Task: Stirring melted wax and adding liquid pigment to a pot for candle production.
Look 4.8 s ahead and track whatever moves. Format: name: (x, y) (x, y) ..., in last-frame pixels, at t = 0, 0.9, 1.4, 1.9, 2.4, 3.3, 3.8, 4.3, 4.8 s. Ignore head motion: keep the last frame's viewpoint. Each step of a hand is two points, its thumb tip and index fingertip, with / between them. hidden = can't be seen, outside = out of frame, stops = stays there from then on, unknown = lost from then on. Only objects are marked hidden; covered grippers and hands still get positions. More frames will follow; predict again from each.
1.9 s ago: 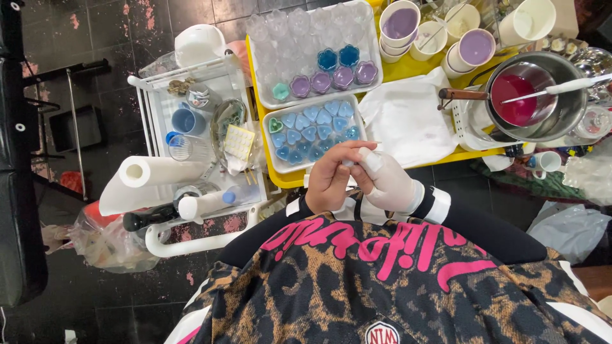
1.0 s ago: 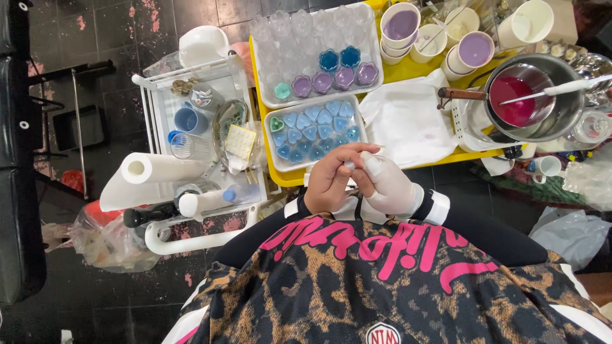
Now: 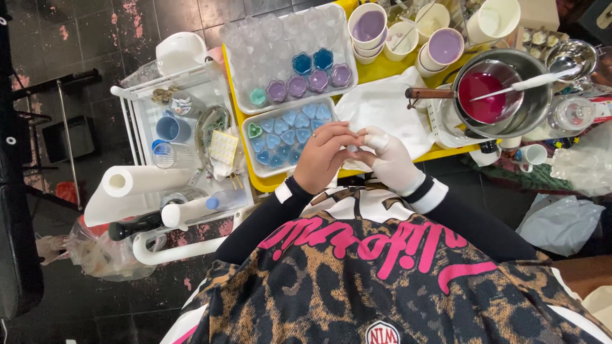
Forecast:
long thin metal spatula: (413, 29) (413, 29) (413, 29) (413, 29) (413, 29) hidden hidden hidden outside
left hand: (350, 153)/(355, 142) (335, 93)/(331, 91) (332, 96)/(324, 93) (329, 96)/(323, 94) (359, 140)/(359, 132) (392, 13)/(390, 18) (373, 35)/(372, 32) (372, 27)/(378, 25) (389, 7)/outside
right hand: (355, 156)/(351, 149) (356, 144)/(361, 125) (358, 142)/(358, 128) (361, 137)/(362, 125) (372, 150)/(371, 140) (383, 163)/(379, 156) (380, 162)/(376, 154) stops

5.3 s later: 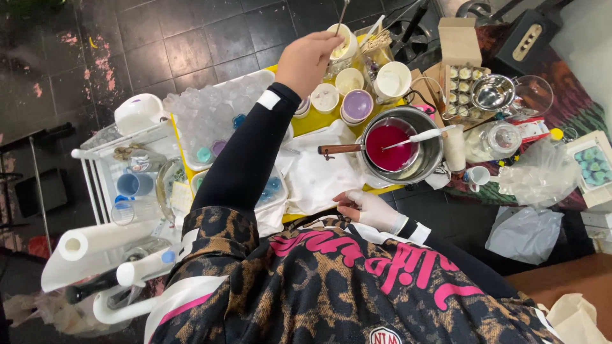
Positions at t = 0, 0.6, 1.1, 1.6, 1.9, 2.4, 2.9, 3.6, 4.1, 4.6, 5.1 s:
long thin metal spatula: (340, 21) (240, 156) (242, 192) (274, 182) (276, 182) (281, 181) (284, 183) (289, 176) (284, 169) (290, 172) (304, 166)
white paper tissue: (271, 219) (271, 219) (271, 219) (271, 219) (271, 219) (281, 207) (280, 213) (273, 203) (281, 210) (303, 208) (307, 208)
left hand: (329, 50)/(341, 39) (241, 178)/(249, 162) (253, 209)/(262, 198) (274, 230)/(263, 217) (263, 218)/(261, 217) (268, 223)/(262, 227) (263, 234)/(260, 221) (237, 201)/(239, 210) (228, 195)/(247, 203) (275, 212)/(280, 209) (284, 212)/(287, 214)
right hand: (341, 210)/(335, 202) (307, 208)/(300, 202) (244, 192)/(233, 185) (272, 177)/(278, 181) (277, 175)/(282, 180) (284, 172)/(288, 178) (288, 172)/(290, 179) (308, 140)/(303, 155) (300, 123)/(297, 144) (300, 135)/(300, 156) (318, 127)/(316, 146)

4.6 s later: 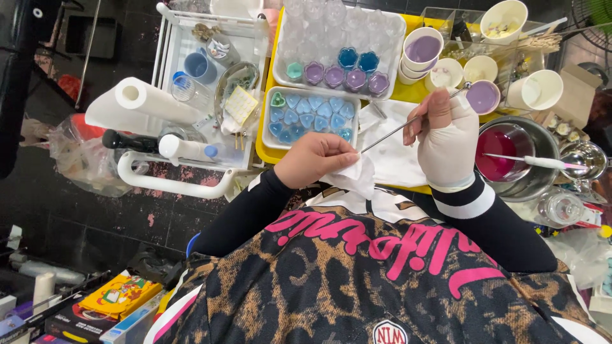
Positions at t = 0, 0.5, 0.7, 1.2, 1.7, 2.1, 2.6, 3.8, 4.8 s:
long thin metal spatula: (405, 124) (423, 125) (433, 124) (466, 113) (444, 119) (452, 121) (456, 133) (461, 166) (460, 148)
white paper tissue: (352, 174) (361, 174) (361, 174) (353, 167) (355, 166) (359, 170) (357, 160) (361, 181) (380, 179)
left hand: (353, 158)/(355, 159) (365, 162)/(362, 166) (364, 161)/(363, 166) (347, 144)/(348, 151) (350, 135)/(357, 139) (356, 149)/(362, 143) (361, 137)/(363, 140) (363, 159)/(377, 145) (361, 150)/(370, 145)
right hand: (447, 90)/(423, 114) (472, 90)/(446, 111) (488, 87)/(461, 113) (542, 89)/(501, 114) (522, 93)/(486, 119) (525, 98)/(486, 122) (548, 129)/(503, 135) (556, 177)/(508, 173) (551, 138)/(505, 153)

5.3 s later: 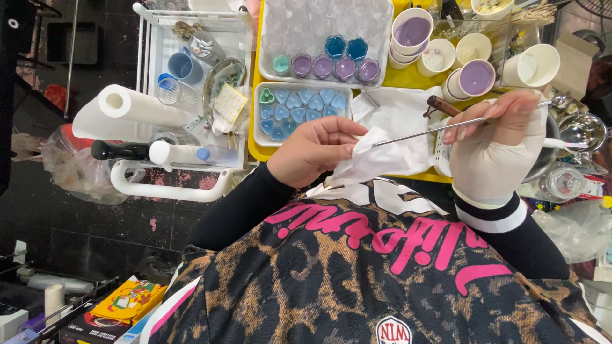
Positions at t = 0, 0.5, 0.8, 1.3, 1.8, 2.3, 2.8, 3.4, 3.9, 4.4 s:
long thin metal spatula: (452, 125) (453, 122) (457, 124) (451, 119) (447, 124) (442, 128) (441, 130) (450, 137) (444, 131) (447, 132)
white paper tissue: (368, 160) (362, 145) (365, 153) (349, 160) (352, 140) (351, 167) (354, 178) (359, 184) (347, 172) (355, 170)
left hand: (349, 152)/(362, 134) (349, 131)/(350, 129) (360, 144)/(364, 138) (337, 130)/(341, 132) (344, 122)/(345, 120) (350, 139)/(350, 145) (352, 151)/(356, 160) (362, 160)/(362, 164) (342, 143)/(353, 151) (343, 147)/(350, 150)
right hand: (531, 110)/(493, 126) (535, 118)/(496, 134) (543, 111)/(505, 128) (531, 103)/(495, 120) (526, 122)/(486, 133) (521, 117)/(484, 135) (520, 100)/(490, 126) (542, 112)/(497, 134) (524, 103)/(488, 126) (537, 113)/(497, 132)

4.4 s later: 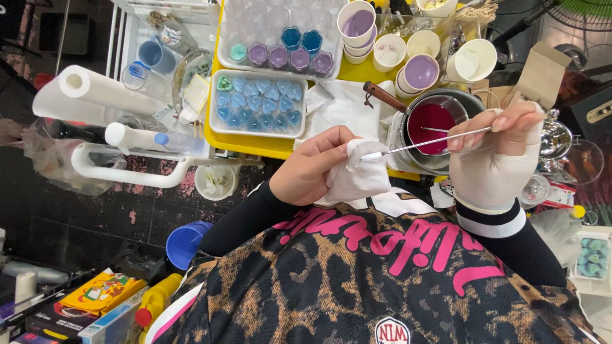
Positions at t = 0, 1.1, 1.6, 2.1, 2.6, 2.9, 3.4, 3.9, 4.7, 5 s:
long thin metal spatula: (449, 138) (458, 178) (386, 167) (392, 157) (393, 165) (389, 159) (378, 155) (374, 151) (396, 169) (392, 169)
white paper tissue: (359, 171) (359, 158) (348, 158) (336, 146) (362, 149) (365, 154) (369, 152) (368, 152) (350, 157) (346, 151)
left hand: (348, 148)/(355, 151) (352, 143)/(357, 144) (333, 122)/(339, 117) (304, 108)/(308, 111) (343, 136)/(349, 125) (355, 139)/(356, 137) (360, 144)/(362, 134) (363, 144)/(368, 132) (328, 123)/(332, 113) (332, 120)/(335, 109)
right hand: (538, 124)/(498, 141) (536, 210)/(496, 186) (410, 197)/(393, 198) (396, 168)/(388, 158) (398, 167)/(394, 157) (394, 165)/(408, 159) (384, 164)/(394, 153) (385, 162)/(382, 163) (407, 169)/(404, 186) (405, 172)/(400, 188)

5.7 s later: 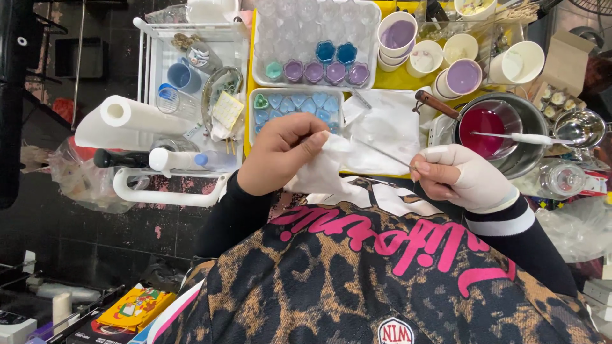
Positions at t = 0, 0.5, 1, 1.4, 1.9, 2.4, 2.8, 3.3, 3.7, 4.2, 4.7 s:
long thin metal spatula: (406, 164) (416, 97) (385, 88) (390, 93) (368, 109) (394, 98) (391, 148) (392, 156) (389, 148) (385, 160) (401, 154)
white paper tissue: (320, 167) (337, 159) (348, 149) (340, 160) (337, 145) (341, 145) (325, 146) (340, 169) (336, 168) (342, 181) (333, 166)
left hand: (323, 138)/(326, 142) (334, 143)/(335, 136) (353, 151)/(356, 131) (348, 161)/(336, 116) (337, 131)/(336, 116) (324, 126)/(312, 107) (314, 131)/(293, 96) (320, 131)/(322, 116) (329, 141)/(332, 131) (318, 157)/(327, 148) (310, 145)/(312, 133)
right hand: (419, 165)/(415, 180) (426, 127)/(420, 143) (359, 148)/(377, 132) (360, 145)/(383, 123) (344, 131)/(378, 131) (374, 155)/(399, 139) (399, 152)/(399, 170) (397, 163)/(398, 173) (402, 156)/(410, 157) (393, 165)/(399, 168) (409, 154)/(404, 173)

